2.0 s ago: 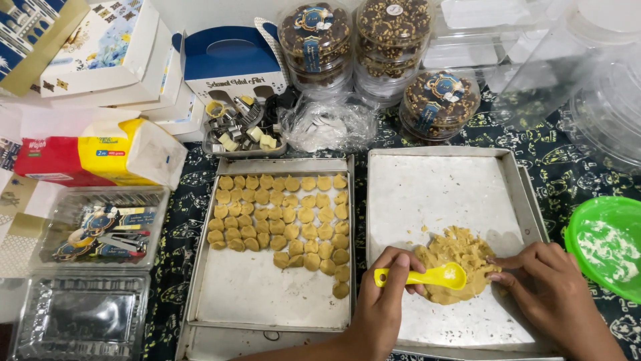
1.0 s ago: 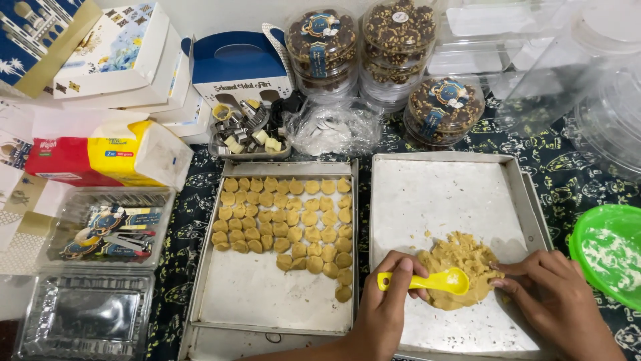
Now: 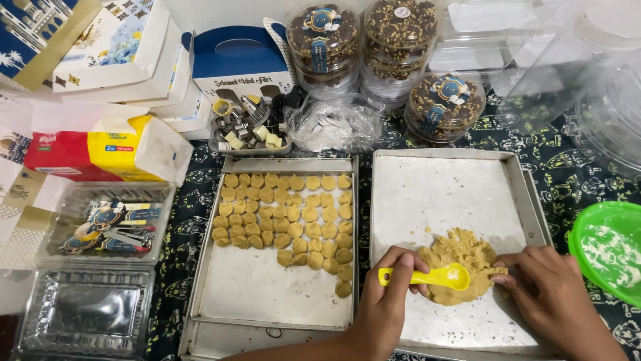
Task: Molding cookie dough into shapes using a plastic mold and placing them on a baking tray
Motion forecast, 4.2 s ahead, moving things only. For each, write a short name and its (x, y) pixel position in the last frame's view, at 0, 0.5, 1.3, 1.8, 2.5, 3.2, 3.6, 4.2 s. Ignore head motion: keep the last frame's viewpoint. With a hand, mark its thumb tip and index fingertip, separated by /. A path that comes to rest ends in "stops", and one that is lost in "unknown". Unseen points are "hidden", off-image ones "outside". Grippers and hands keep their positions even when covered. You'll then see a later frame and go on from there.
small pinch of cookie dough: hidden hidden hidden hidden (503, 260) (461, 232) (468, 231) (470, 240)
right hand: (497, 282)/(496, 267) (495, 281)/(501, 268) (496, 280)/(488, 248) (500, 274)/(493, 241) (508, 271)/(506, 257) (473, 234)/(462, 228) (467, 247)/(468, 227) (480, 246)/(465, 234)

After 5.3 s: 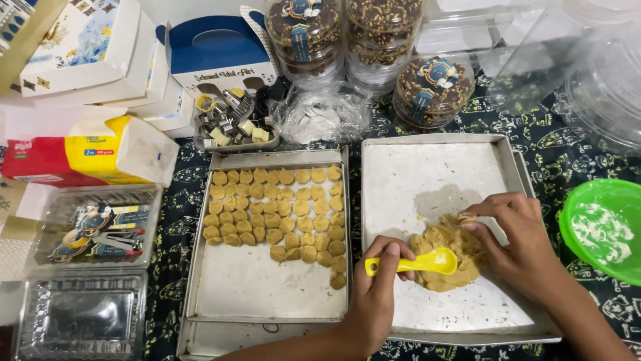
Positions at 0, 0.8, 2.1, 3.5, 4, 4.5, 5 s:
small pinch of cookie dough: (467, 218) (449, 244) (437, 254) stops
right hand: (469, 229)/(468, 216) (469, 251)/(454, 243) (454, 270)/(445, 257) (466, 262)/(443, 254) (457, 262)/(447, 250) (452, 263)/(453, 246) (452, 264)/(440, 251)

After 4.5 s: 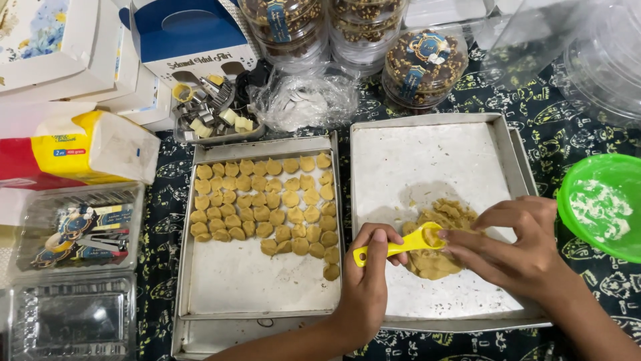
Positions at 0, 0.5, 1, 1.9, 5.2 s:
right hand: (448, 248)/(449, 232) (448, 249)/(435, 238) (452, 230)/(442, 201) (471, 228)/(470, 215) unknown

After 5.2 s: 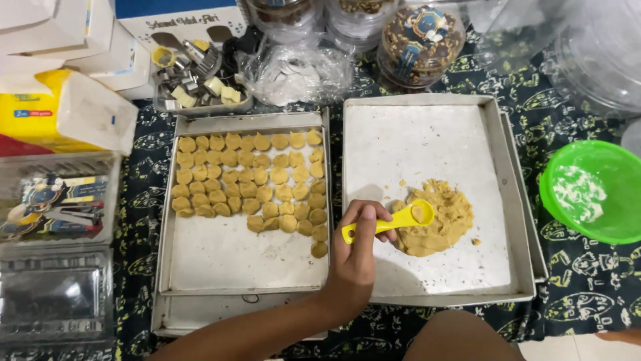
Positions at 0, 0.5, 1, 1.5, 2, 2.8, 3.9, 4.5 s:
yellow plastic measuring spoon: (396, 220) (390, 219) (393, 218) (393, 215) (391, 216) (396, 220) (404, 231) (406, 230)
small pinch of cookie dough: (419, 213) (411, 212) (415, 210) (417, 208) (412, 208) (417, 212) (427, 225) (428, 224)
left hand: (367, 210)/(390, 224) (361, 212)/(382, 224) (363, 212)/(385, 223) (366, 210)/(387, 220) (366, 208)/(387, 220) (379, 214)/(392, 218) stops

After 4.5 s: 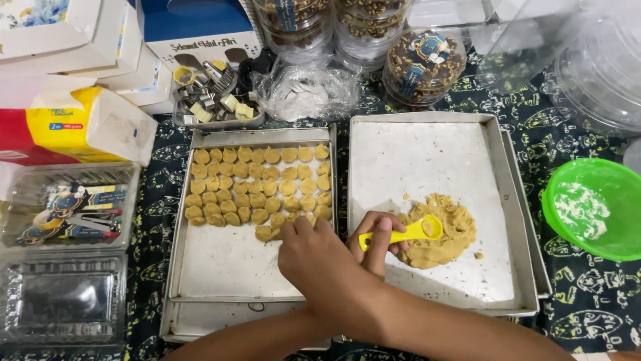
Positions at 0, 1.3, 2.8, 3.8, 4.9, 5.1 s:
yellow plastic measuring spoon: (408, 233) (393, 229) (391, 233) (396, 234) stops
left hand: (385, 221)/(401, 233) (361, 217)/(386, 231) (361, 221)/(388, 236) (367, 223)/(392, 244) stops
right hand: (303, 246)/(302, 261) (432, 238)/(435, 217) (420, 245)/(418, 238) (434, 240)/(438, 226) (446, 234)/(428, 223) (436, 231)/(428, 220)

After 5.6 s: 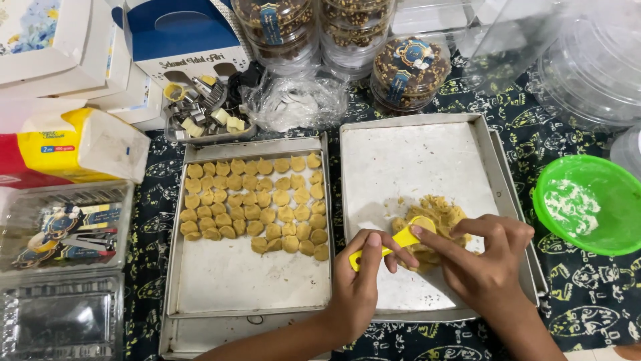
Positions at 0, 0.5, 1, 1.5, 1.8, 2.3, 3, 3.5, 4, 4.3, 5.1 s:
left hand: (375, 237)/(399, 252) (372, 237)/(394, 253) (373, 237)/(396, 255) (371, 234)/(395, 250) (366, 229)/(388, 246) (367, 229)/(389, 246) (367, 230)/(388, 247) stops
right hand: (428, 242)/(423, 228) (431, 236)/(430, 217) (436, 236)/(430, 221) (437, 235)/(421, 224) (429, 238)/(436, 228) (431, 238)/(444, 228) (436, 239)/(437, 234) (429, 246)/(435, 235) (428, 259)/(434, 243) (442, 243)/(439, 226) (426, 243)/(437, 222)

